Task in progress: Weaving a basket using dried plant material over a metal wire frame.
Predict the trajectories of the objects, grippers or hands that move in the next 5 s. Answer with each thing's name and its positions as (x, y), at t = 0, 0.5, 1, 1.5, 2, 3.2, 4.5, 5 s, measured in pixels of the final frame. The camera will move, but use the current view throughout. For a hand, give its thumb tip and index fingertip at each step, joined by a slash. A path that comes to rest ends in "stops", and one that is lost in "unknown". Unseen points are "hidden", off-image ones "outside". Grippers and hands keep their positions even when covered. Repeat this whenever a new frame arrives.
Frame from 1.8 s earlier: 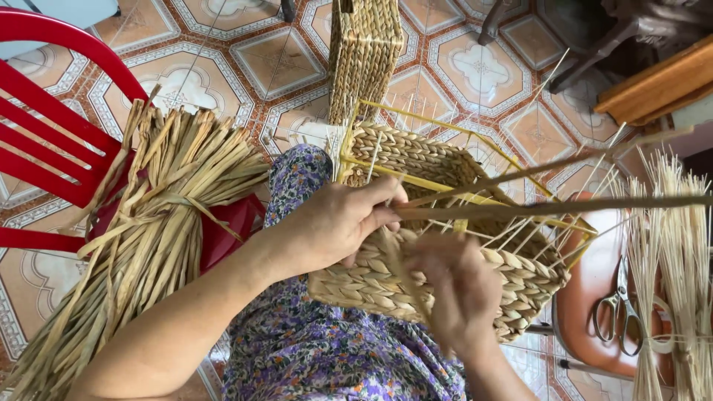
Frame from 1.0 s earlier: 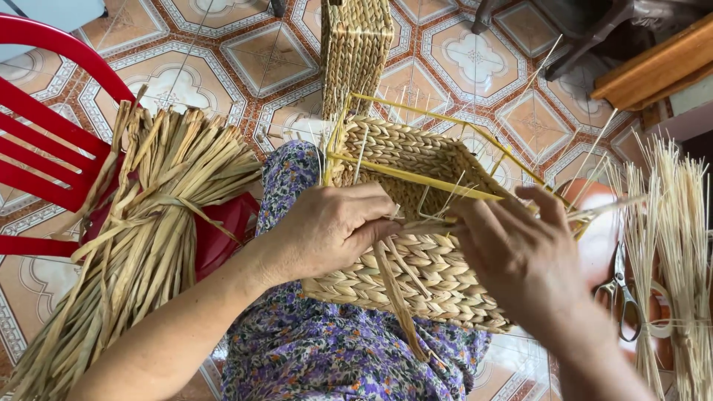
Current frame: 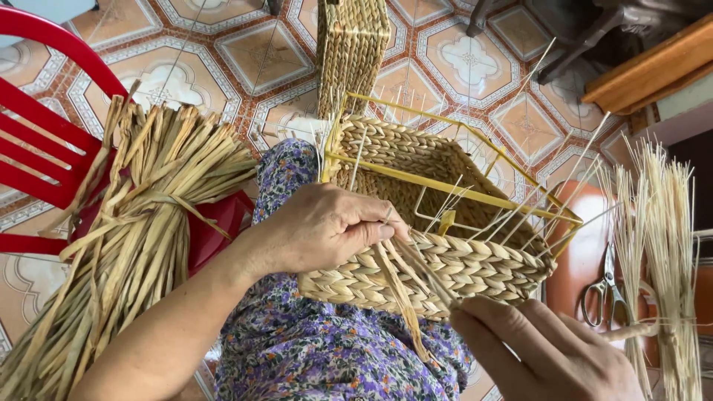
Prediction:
partly woven basket on yellow wire frame: (429, 217) (434, 218) (437, 218) (439, 220) (439, 217) (415, 211) (419, 211) (440, 214)
long dried water hyacinth strand: hidden hidden hidden hidden hidden hidden (120, 122) (441, 314)
left hand: (394, 231)/(405, 235) (390, 224)/(402, 220) (363, 202)/(363, 188) (414, 239)/(415, 229) (386, 220)/(402, 216) (153, 158)/(156, 142) (104, 142)/(121, 148) (372, 310)/(385, 286)
right hand: (487, 362)/(467, 306) (442, 353)/(426, 323) (456, 296)/(475, 267) (465, 253)/(447, 232) (432, 221)/(440, 206) (449, 252)/(453, 236) (473, 252)/(470, 242) (620, 314)/(593, 308)

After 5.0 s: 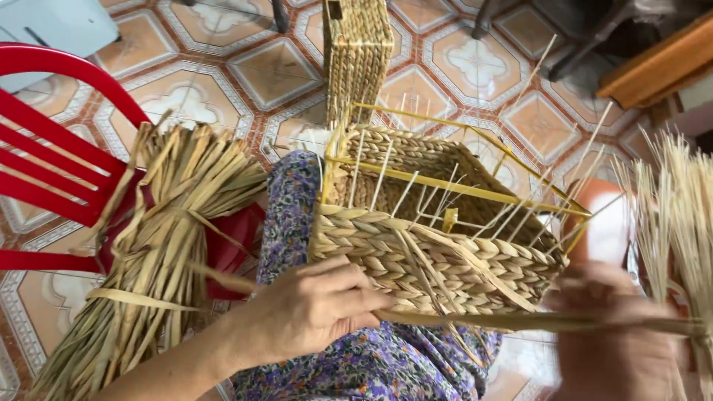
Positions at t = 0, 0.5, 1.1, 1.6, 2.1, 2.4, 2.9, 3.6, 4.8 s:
long dried water hyacinth strand: (446, 320) (482, 309) (530, 294) (514, 322) (460, 253) (445, 267) (449, 319) (460, 280) (397, 195)
left hand: (377, 317)/(389, 294) (410, 240)/(413, 222) (397, 256)/(402, 250) (411, 225)/(414, 220) (411, 232)/(412, 225) (419, 230)/(416, 225) (427, 241)/(436, 231) (431, 236)/(429, 225) (414, 269)/(425, 254)

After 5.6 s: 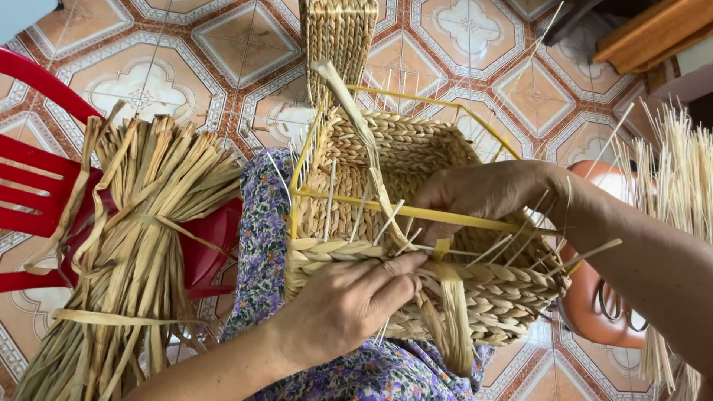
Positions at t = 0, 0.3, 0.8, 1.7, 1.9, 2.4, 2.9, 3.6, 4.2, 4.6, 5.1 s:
partly woven basket on yellow wire frame: (421, 225) (420, 224) (420, 223) (412, 213) (404, 209) (408, 209) (407, 222) (419, 236) (413, 224) (423, 227) (415, 227)
long dried water hyacinth strand: (381, 198) (380, 209) (479, 186) (460, 234) (461, 232) (484, 234) (453, 249) (430, 257) (508, 316) (546, 318) (495, 260)
left hand: (397, 286)/(402, 280) (403, 297)/(404, 287) (411, 287)/(411, 265) (432, 265)/(429, 245) (438, 254)/(439, 232) (445, 261)/(453, 240) (433, 274)/(422, 256) (402, 290)/(399, 260) (554, 392)/(578, 383) (427, 241)/(452, 248) (430, 246)/(440, 246)
right hand: (427, 244)/(426, 247) (426, 236)/(419, 237) (503, 127)/(501, 123) (486, 231)/(461, 234) (487, 227)/(456, 229) (478, 203)/(457, 204) (508, 183)/(492, 175) (489, 294)/(476, 269) (500, 298)/(491, 271) (438, 308)/(460, 270) (498, 281)/(497, 264)

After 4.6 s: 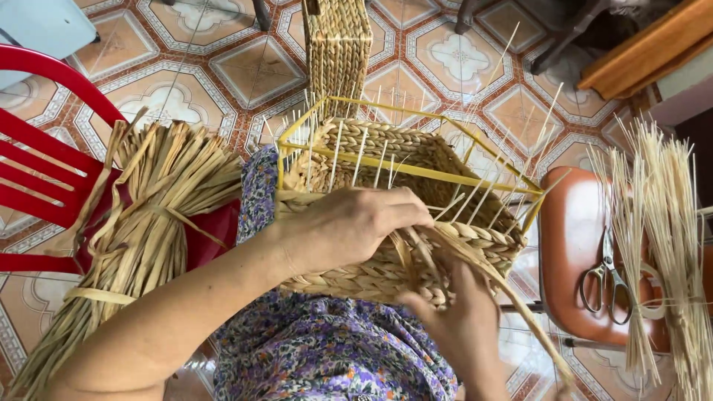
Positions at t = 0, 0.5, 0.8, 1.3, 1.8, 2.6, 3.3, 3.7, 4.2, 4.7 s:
partly woven basket on yellow wire frame: (399, 206) (395, 211) (391, 210) (392, 211) (398, 208) (388, 209) stops
long dried water hyacinth strand: (501, 284) (463, 240) (535, 244) (516, 280) (461, 276) (443, 280) (456, 241) (513, 218) (470, 250) (476, 251)
left hand: (403, 219)/(424, 224) (407, 228)/(416, 228) (414, 223)/(418, 212) (408, 228)/(411, 214) (418, 231)/(420, 223) (427, 235)/(447, 223) (443, 245)/(438, 241) (428, 231)/(428, 222) (439, 227)/(438, 228) (444, 230)/(444, 224)
right hand: (415, 289)/(437, 257) (466, 259)/(466, 245) (437, 315)/(442, 289) (411, 232)/(418, 224) (434, 232)/(455, 198) (454, 249)/(471, 228) (481, 259)/(484, 242) (464, 231)/(469, 211) (479, 264)/(491, 244) (498, 269)/(513, 260)

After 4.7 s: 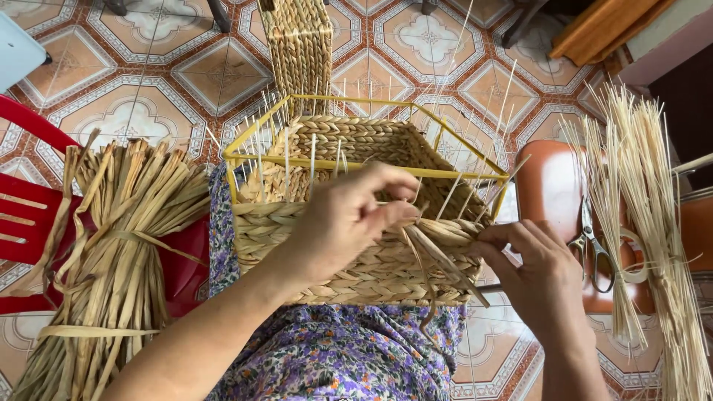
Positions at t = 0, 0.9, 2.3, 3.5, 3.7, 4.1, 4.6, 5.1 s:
partly woven basket on yellow wire frame: (359, 203) (350, 206) (350, 204) (345, 204) (347, 205) (350, 199) (345, 206) (340, 205)
long dried water hyacinth strand: (451, 234) (448, 237) (438, 254) (482, 234) (472, 233) (496, 233) (496, 242) (465, 280)
left hand: (414, 217)/(415, 211) (415, 220)/(414, 220) (442, 222)/(442, 200) (442, 218)/(452, 218) (454, 220)/(461, 217) (459, 229)/(455, 202) (454, 219)/(448, 221) (461, 213)/(458, 210)
right hand: (477, 249)/(491, 239) (457, 272)/(458, 251) (443, 281)/(460, 261) (496, 244)/(516, 211) (497, 246)/(504, 234) (436, 269)/(474, 242) (511, 254)/(519, 242) (481, 243)/(483, 230)

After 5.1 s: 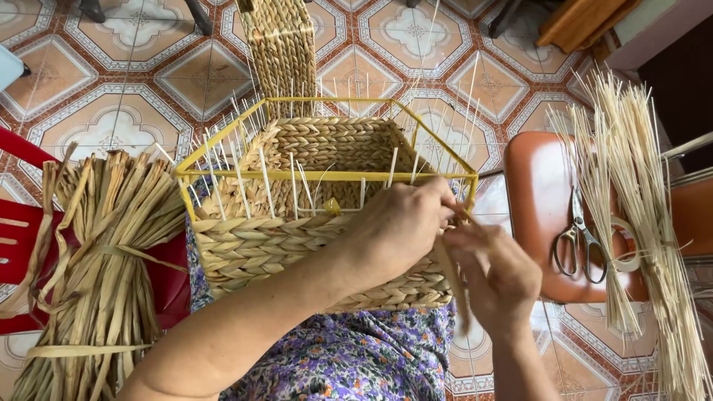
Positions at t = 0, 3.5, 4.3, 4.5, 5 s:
long dried water hyacinth strand: (455, 278) (463, 280) (463, 289) (454, 282) (478, 243)
long dried water hyacinth strand: hidden (655, 361) (587, 260) (551, 252) (486, 224)
left hand: (448, 211)/(445, 208) (444, 232)/(451, 208) (439, 233)/(443, 226) (441, 222)/(437, 220) (447, 228)/(459, 216)
right hand: (470, 241)/(471, 227) (665, 298)/(668, 289) (447, 229)/(454, 211) (462, 254)/(481, 246) (491, 224)/(492, 217)

